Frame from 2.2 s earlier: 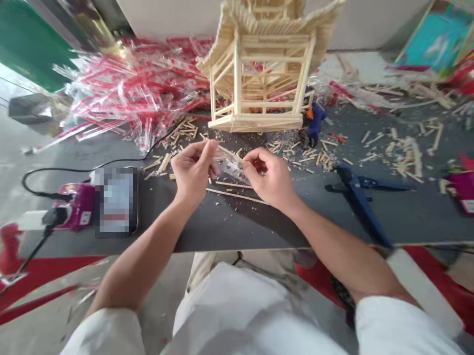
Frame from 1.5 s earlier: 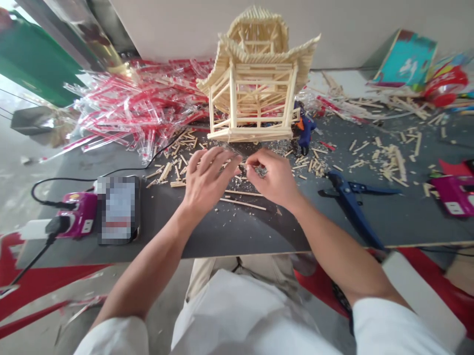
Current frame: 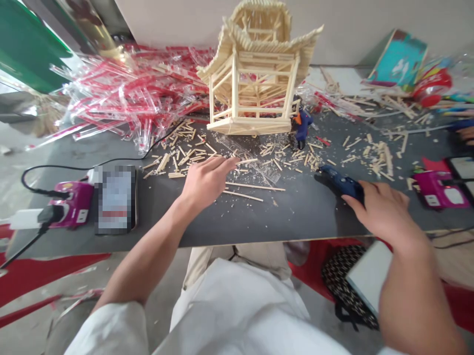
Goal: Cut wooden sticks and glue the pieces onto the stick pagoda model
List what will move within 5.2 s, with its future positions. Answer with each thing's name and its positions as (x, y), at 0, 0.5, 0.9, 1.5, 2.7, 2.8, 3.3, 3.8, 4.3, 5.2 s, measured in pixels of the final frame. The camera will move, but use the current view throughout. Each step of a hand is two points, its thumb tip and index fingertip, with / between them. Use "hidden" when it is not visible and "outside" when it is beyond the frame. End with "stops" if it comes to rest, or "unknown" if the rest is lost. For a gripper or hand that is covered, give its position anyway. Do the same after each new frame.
blue cutting pliers: (348, 187) (277, 190) (259, 181) (255, 181) (254, 179) (254, 179) (254, 180) (257, 186) (259, 184) (302, 183)
left hand: (223, 167)/(239, 162) (238, 172)/(245, 178) (237, 173)/(244, 175) (236, 174)/(242, 175) (235, 174)/(240, 175) (235, 173)/(240, 175) (234, 174)/(240, 176) (233, 178)/(245, 169) (235, 177)/(245, 170) (217, 164)/(221, 164)
right hand: (345, 195)/(351, 189) (276, 196)/(273, 193) (260, 190)/(259, 194) (258, 192)/(257, 197) (260, 187)/(259, 200) (260, 187)/(259, 201) (262, 186)/(259, 200) (250, 195)/(258, 202) (254, 191)/(260, 202) (299, 193)/(308, 204)

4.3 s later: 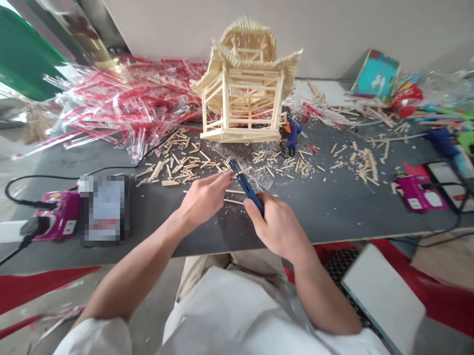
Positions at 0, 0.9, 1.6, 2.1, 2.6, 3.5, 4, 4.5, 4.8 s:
blue cutting pliers: (250, 191) (292, 189) (328, 188) stops
thin wooden stick: (236, 177) hidden hidden hidden hidden (217, 175) (217, 172) (212, 174) (210, 173)
short wooden stick piece: hidden hidden hidden hidden hidden (245, 177) (230, 172) (226, 172) (225, 172)
left hand: (228, 184)/(237, 177) (210, 172)/(214, 171) (217, 187)/(218, 187) (222, 197)/(223, 200) (218, 190)/(219, 195) (225, 177)/(226, 179) (227, 173)/(229, 173) stops
right hand: (246, 198)/(253, 208) (290, 199)/(299, 209) (316, 190)/(334, 178) (261, 198)/(258, 194) (276, 187)/(271, 185) (251, 178)/(253, 181) (233, 170)/(234, 171) (226, 175)/(230, 173) (226, 174)/(227, 171)

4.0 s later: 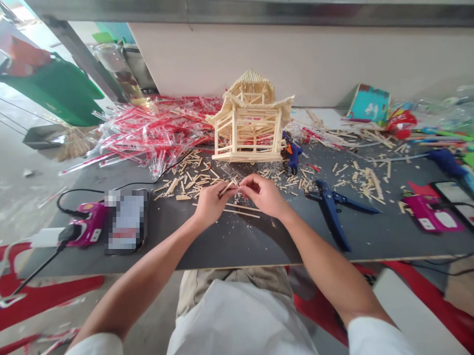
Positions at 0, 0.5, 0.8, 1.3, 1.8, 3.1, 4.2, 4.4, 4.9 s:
blue cutting pliers: (330, 202) (330, 202) (330, 202) (330, 202) (330, 202) (330, 202) (312, 219) (262, 224) (245, 217)
thin wooden stick: (226, 188) (222, 190) (220, 189) (217, 186) (218, 185) (219, 187) (218, 187) stops
right hand: (240, 187)/(242, 188) (234, 191)/(237, 190) (234, 190)/(235, 188) (234, 189)/(236, 188) (233, 189)/(236, 189) (233, 191)/(235, 191) (321, 221)/(311, 235) (268, 227)/(265, 244) (251, 220)/(251, 235)

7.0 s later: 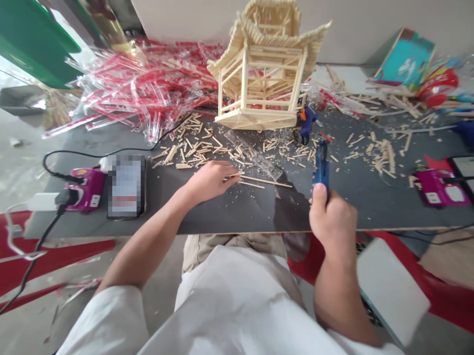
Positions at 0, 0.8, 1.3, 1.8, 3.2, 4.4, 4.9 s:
blue cutting pliers: (321, 173) (329, 182) stops
thin wooden stick: (232, 176) (214, 148) (192, 129) (190, 131) (235, 141) (238, 145) (240, 145)
left hand: (240, 177)/(237, 182) (227, 153)/(227, 153) (205, 131)/(205, 131) (202, 130)/(203, 132) (248, 148)/(248, 148) (252, 151)/(248, 153) (253, 151)/(249, 153)
right hand: (317, 186)/(310, 196) (317, 189)/(350, 181) (240, 156)/(235, 160) (218, 138)/(214, 142) (252, 149)/(251, 146) stops

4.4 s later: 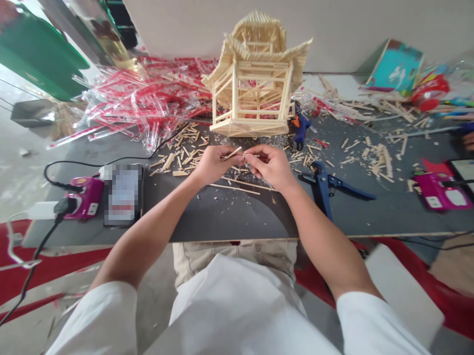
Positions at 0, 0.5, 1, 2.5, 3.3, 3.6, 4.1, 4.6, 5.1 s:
blue cutting pliers: (324, 184) (324, 184) (324, 184) (324, 184) (331, 185) (287, 193) (265, 191) (262, 185) (259, 179)
thin wooden stick: (233, 153) (234, 153) (235, 154) (232, 152) (234, 153) (235, 154) (237, 155) (241, 158) (241, 159)
right hand: (244, 157)/(245, 156) (245, 156)/(244, 157) (245, 157)/(245, 158) (277, 166)/(280, 157) (332, 200)/(332, 204) (295, 199)/(283, 213) (270, 191)/(264, 207) (266, 187)/(260, 203) (263, 186)/(256, 202)

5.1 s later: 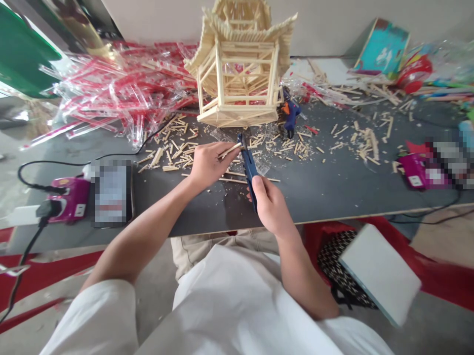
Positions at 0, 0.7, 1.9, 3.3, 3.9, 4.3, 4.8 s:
blue cutting pliers: (250, 168) (250, 169) (244, 189) (263, 174) (356, 159) (335, 167) (328, 170)
thin wooden stick: (232, 149) (232, 149) (227, 173) (206, 179) (211, 176) (209, 157) (208, 159)
left hand: (238, 150)/(239, 150) (238, 150)/(239, 149) (227, 175)/(229, 177) (211, 177)/(215, 176) (210, 175)/(220, 170) (218, 154)/(220, 154) (217, 159)/(218, 159)
right hand: (255, 175)/(249, 191) (248, 176)/(248, 190) (245, 196)/(248, 217) (262, 187)/(263, 199) (342, 176)/(336, 182) (325, 172)/(350, 168) (320, 123)/(315, 122)

